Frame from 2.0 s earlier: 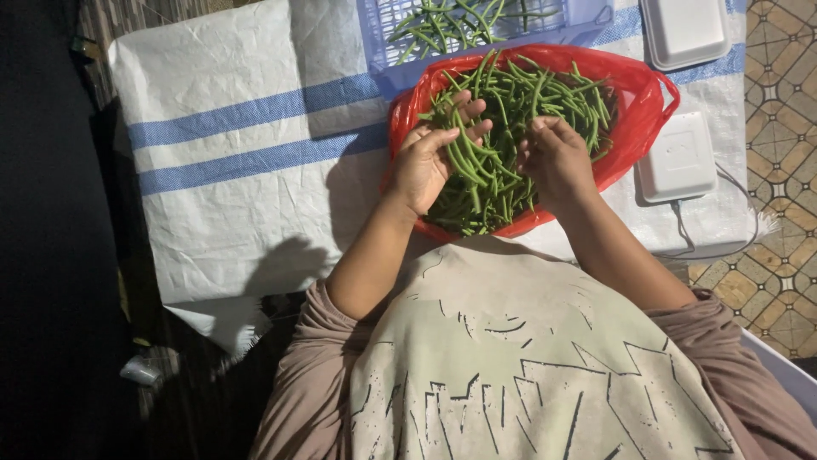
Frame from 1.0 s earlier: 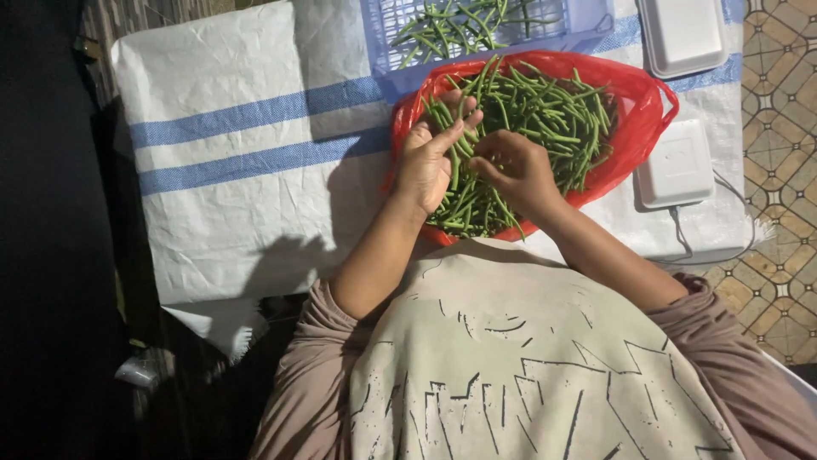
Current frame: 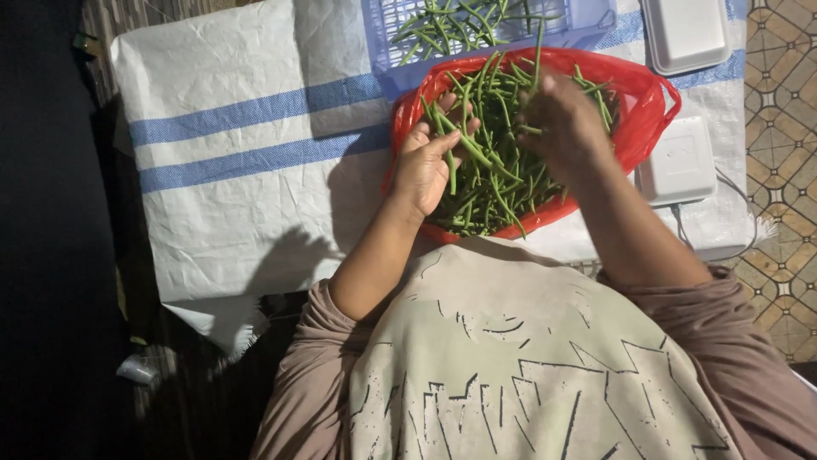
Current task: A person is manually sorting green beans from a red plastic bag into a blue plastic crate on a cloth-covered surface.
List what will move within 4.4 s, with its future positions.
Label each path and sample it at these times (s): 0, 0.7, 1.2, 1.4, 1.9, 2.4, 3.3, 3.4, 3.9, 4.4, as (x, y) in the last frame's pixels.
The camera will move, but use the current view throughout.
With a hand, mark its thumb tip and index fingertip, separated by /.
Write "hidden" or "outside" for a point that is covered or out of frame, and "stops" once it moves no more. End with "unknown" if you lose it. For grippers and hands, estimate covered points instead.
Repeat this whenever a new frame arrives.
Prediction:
bunch of green beans: (457, 138) (453, 129) (438, 142) (430, 143) (429, 143) hidden hidden hidden hidden hidden
left hand: (459, 134)/(453, 97) (476, 137)/(462, 104) (450, 129)/(440, 109) (440, 130)/(436, 113) (446, 135)/(442, 121) (460, 119)/(473, 107) (518, 120)/(513, 111) (506, 105)/(504, 101) (485, 55)/(481, 64) (437, 155)/(438, 163)
right hand: (540, 85)/(547, 84) (486, 149)/(489, 133) (551, 122)/(554, 115) (583, 115)/(589, 108) (620, 144)/(621, 138) (513, 203)/(511, 194) (513, 181)/(503, 167) (525, 185)/(518, 168) (591, 196)/(591, 181) (560, 196)/(558, 183)

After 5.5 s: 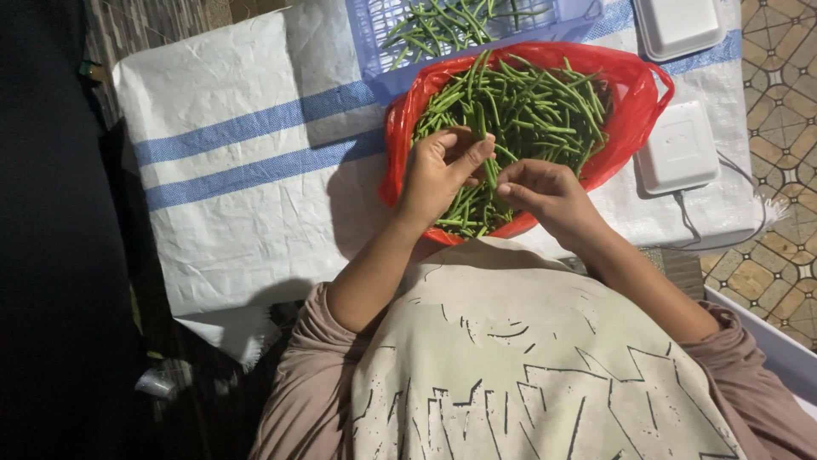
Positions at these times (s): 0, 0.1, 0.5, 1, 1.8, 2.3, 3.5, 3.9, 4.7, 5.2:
few green beans: (485, 148) (483, 148) (486, 154) (418, 32) hidden hidden hidden hidden hidden hidden
curved green bean: hidden hidden hidden hidden hidden hidden (442, 93) (460, 116) (529, 180) (534, 155)
left hand: (498, 139)/(491, 142) (489, 133)/(494, 132) (491, 142)/(493, 141) (405, 15)/(420, 22) (432, 97)/(433, 98) (418, 129)/(419, 129) (438, 133)/(436, 136) (460, 159)/(465, 157) (515, 187)/(514, 170) (505, 130)/(510, 133)
right hand: (492, 187)/(490, 183) (498, 185)/(496, 186) (495, 186)/(495, 185) (550, 175)/(551, 154) (554, 197)/(552, 183) (558, 167)/(559, 151) (591, 179)/(588, 168) (569, 180)/(562, 169) (571, 157)/(569, 148) (575, 152)/(575, 139)

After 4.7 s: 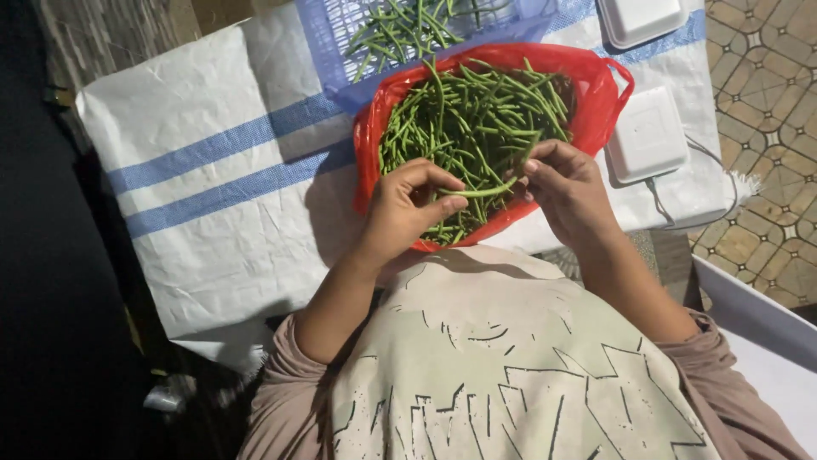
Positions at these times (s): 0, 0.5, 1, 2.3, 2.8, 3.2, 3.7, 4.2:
curved green bean: (483, 193) (488, 165) hidden hidden hidden hidden hidden hidden
left hand: (465, 204)/(463, 188) (454, 146)/(461, 146) (417, 56)/(411, 58) (420, 157)/(413, 150) (426, 154)/(414, 146) (423, 166)/(413, 152) (422, 153)/(399, 150) (414, 158)/(393, 151)
right hand: (524, 164)/(522, 155) (528, 158)/(527, 145) (584, 165)/(588, 152) (464, 165)/(453, 136) (449, 202)/(431, 169) (481, 110)/(504, 85) (439, 181)/(431, 151) (449, 157)/(446, 127)

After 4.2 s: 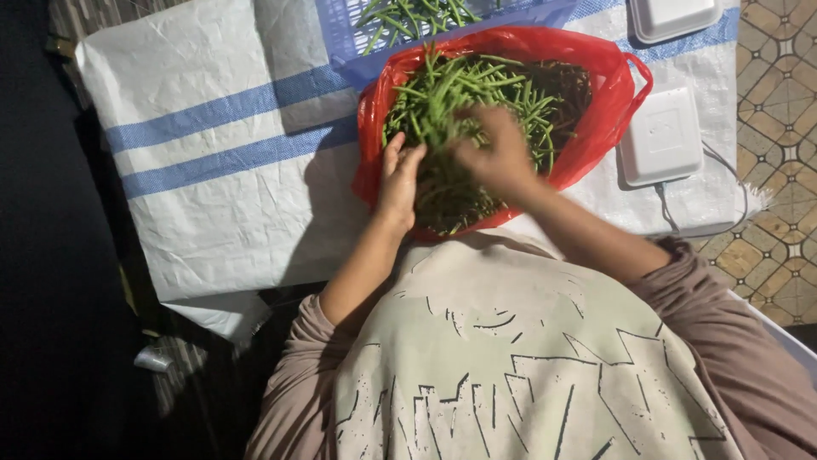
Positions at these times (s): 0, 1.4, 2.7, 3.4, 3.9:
left hand: (421, 143)/(400, 133) (442, 160)/(403, 129) (391, 178)/(422, 148) (424, 150)/(418, 133) (459, 166)/(449, 158)
right hand: (457, 145)/(457, 113) (472, 119)/(486, 110) (481, 126)/(485, 102) (560, 145)/(552, 129) (553, 149)/(544, 141)

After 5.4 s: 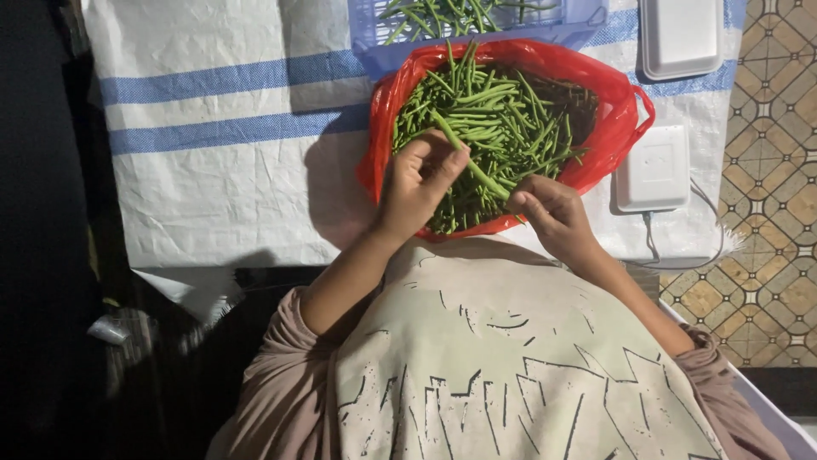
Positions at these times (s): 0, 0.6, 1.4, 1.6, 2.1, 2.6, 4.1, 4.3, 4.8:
long pale green bean: hidden hidden (491, 90) (496, 62) (537, 129) (537, 131) hidden hidden hidden
left hand: (468, 153)/(469, 154) (452, 140)/(451, 140) (460, 101)/(455, 100) (451, 85)/(450, 80) (496, 130)/(495, 114) (491, 104)/(487, 95) (453, 150)/(451, 140) (445, 146)/(446, 137) (437, 150)/(446, 140)
right hand: (516, 192)/(511, 211) (518, 192)/(509, 208) (539, 178)/(537, 168) (534, 184)/(535, 169) (601, 131)/(604, 110) (614, 133)/(617, 115) (655, 142)/(658, 133) (652, 143)/(656, 131) (608, 137)/(611, 123)

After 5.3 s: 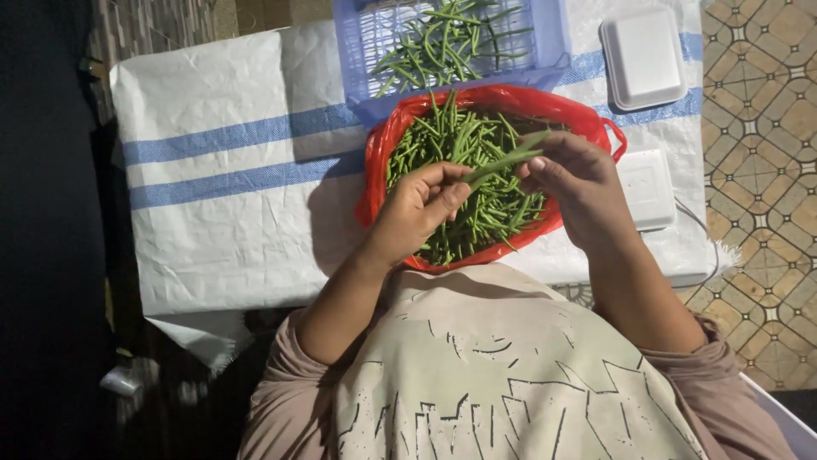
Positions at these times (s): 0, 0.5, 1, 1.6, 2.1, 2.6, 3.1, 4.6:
small bundle of green beans: (503, 161) (498, 164) (500, 163) (457, 170) hidden hidden hidden hidden
left hand: (466, 188)/(477, 174) (477, 181)/(472, 162) (465, 165)/(459, 150) (431, 164)/(423, 147) (414, 180)/(403, 165) (461, 141)/(449, 136) (429, 108)/(423, 106) (433, 139)/(435, 129)
right hand: (527, 161)/(522, 142) (535, 168)/(530, 156) (549, 174)/(550, 161) (562, 172)/(559, 155) (504, 197)/(505, 195) (547, 148)/(546, 130) (583, 170)/(580, 157) (601, 149)/(596, 144)

